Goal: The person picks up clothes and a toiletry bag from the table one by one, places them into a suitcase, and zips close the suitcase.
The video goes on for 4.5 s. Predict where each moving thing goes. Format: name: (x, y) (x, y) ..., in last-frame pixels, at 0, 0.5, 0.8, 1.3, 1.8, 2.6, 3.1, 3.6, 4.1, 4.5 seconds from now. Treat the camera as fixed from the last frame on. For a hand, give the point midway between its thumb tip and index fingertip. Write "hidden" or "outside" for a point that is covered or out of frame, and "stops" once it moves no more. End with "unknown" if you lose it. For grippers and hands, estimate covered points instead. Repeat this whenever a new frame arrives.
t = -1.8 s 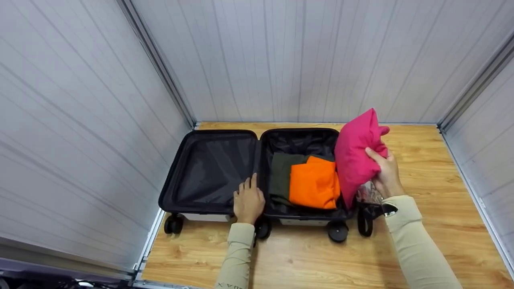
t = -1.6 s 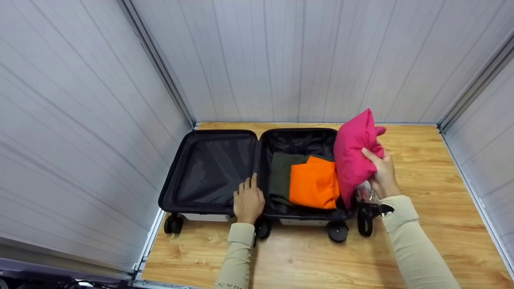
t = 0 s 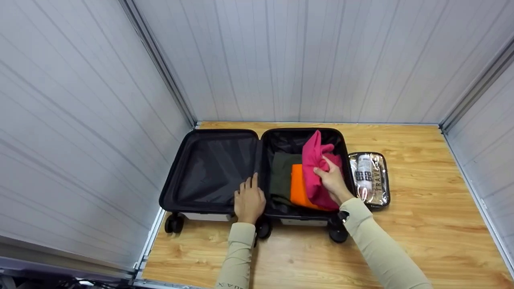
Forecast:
folded pink shirt: hidden (320, 176) (319, 178) (317, 180) (310, 180) stops

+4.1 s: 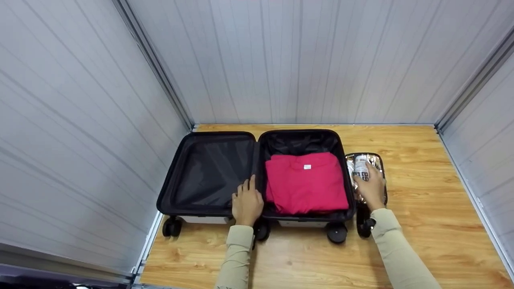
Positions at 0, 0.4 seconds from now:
right hand: (358, 168) (371, 181)

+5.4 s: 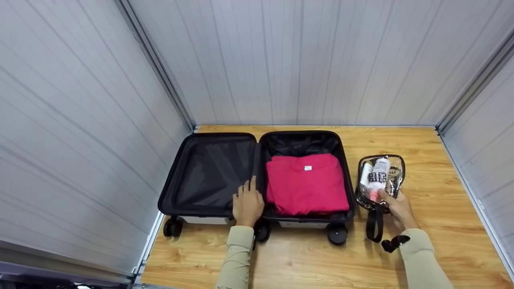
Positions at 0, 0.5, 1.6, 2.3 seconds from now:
clear toiletry bag: (380, 181) (380, 177) (378, 173) (377, 169)
right hand: (378, 187) (381, 181) (386, 174) (386, 171)

